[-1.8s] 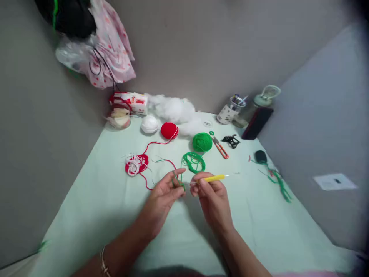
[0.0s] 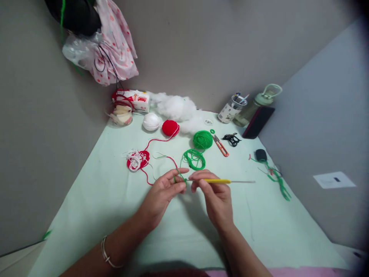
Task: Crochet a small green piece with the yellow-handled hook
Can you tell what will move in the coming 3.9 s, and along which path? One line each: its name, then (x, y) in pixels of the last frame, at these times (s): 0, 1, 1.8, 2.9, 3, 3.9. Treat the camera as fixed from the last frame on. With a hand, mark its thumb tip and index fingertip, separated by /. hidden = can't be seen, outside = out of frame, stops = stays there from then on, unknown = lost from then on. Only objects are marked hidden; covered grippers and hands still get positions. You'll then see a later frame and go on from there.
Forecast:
yellow-handled crochet hook: (218, 182) (214, 181) (217, 175) (200, 209) (212, 200) (216, 204)
right hand: (201, 179)/(194, 180) (198, 178)/(192, 179) (203, 175)/(196, 176) (190, 190)/(181, 182) (195, 186)/(188, 180) (194, 190)/(185, 183)

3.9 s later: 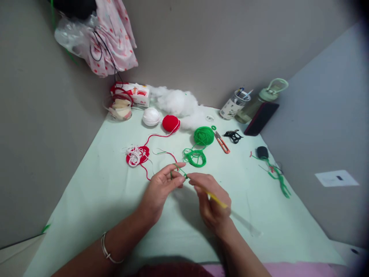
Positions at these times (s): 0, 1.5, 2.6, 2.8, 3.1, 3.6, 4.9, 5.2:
yellow-handled crochet hook: (217, 200) (218, 174) (213, 191) (213, 196) (217, 178) (212, 207) (218, 179) (224, 180)
right hand: (195, 186)/(185, 179) (204, 174)/(197, 175) (192, 183)/(184, 177) (195, 183)/(188, 176) (201, 175)/(194, 176) (195, 188)/(184, 181) (198, 176)/(192, 174) (207, 177)/(197, 176)

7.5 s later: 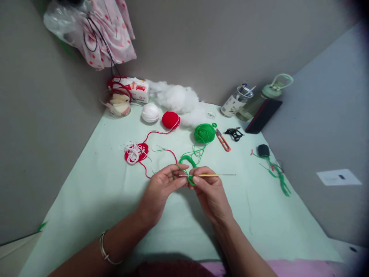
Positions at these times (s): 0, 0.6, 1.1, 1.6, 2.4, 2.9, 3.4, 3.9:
yellow-handled crochet hook: (208, 175) (210, 180) (208, 177) (209, 177) (215, 181) (221, 175) (217, 208) (197, 202)
left hand: (191, 177)/(189, 169) (188, 179)/(188, 164) (180, 173)/(188, 166) (184, 170)/(184, 163) (189, 176)/(185, 162) (186, 175)/(187, 164) (194, 179)/(186, 166) (188, 177)/(189, 168)
right hand: (192, 178)/(195, 176) (187, 179)/(192, 178) (189, 182)/(195, 182) (192, 181)/(199, 181) (195, 176)/(191, 174) (205, 173)/(197, 178) (197, 188)/(187, 186) (197, 182)/(182, 166)

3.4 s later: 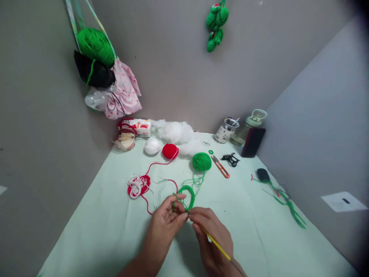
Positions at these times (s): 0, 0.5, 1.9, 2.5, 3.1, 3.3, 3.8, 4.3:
yellow-handled crochet hook: (218, 246) (198, 240) (189, 224) (180, 227) outside outside outside outside
small green crochet piece with trailing yarn: (188, 212) (186, 212) (188, 218) (174, 204) (192, 226) (219, 275) outside outside
white fiber stuffing: (178, 134) (178, 134) (194, 136) stops
left hand: (193, 213)/(185, 199) (187, 211)/(188, 200) (188, 215)/(189, 205) (177, 200)/(176, 194) (194, 229)/(189, 209) (226, 274)/(212, 229) outside/(211, 248) outside/(207, 245)
right hand: (197, 223)/(187, 221) (197, 216)/(181, 199) (160, 141)/(160, 136) (159, 138)/(159, 134) (201, 247)/(185, 239) outside outside outside

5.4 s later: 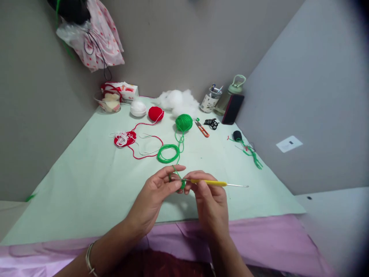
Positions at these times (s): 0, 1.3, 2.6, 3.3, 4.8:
yellow-handled crochet hook: (213, 182) (212, 201) (219, 182) (229, 190) (195, 220)
left hand: (184, 178)/(186, 168) (180, 183)/(180, 167) (187, 182)/(187, 169) (187, 178)/(186, 168) (187, 185)/(186, 170)
right hand: (200, 179)/(191, 177) (188, 191)/(179, 186) (201, 181)/(195, 181) (204, 185)/(196, 182) (188, 196)/(179, 189)

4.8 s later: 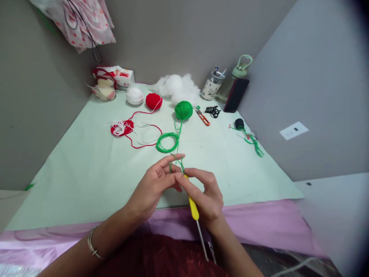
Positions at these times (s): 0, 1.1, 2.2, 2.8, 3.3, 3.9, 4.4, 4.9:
yellow-handled crochet hook: (194, 206) (221, 181) (222, 172) (227, 192) (221, 193) (203, 212) (227, 178) (224, 175)
right hand: (187, 183)/(177, 176) (198, 173)/(193, 171) (208, 169)/(200, 169) (201, 181)/(195, 178) (194, 182)/(187, 180) (186, 184)/(184, 177) (208, 174)/(202, 174) (207, 173)/(200, 172)

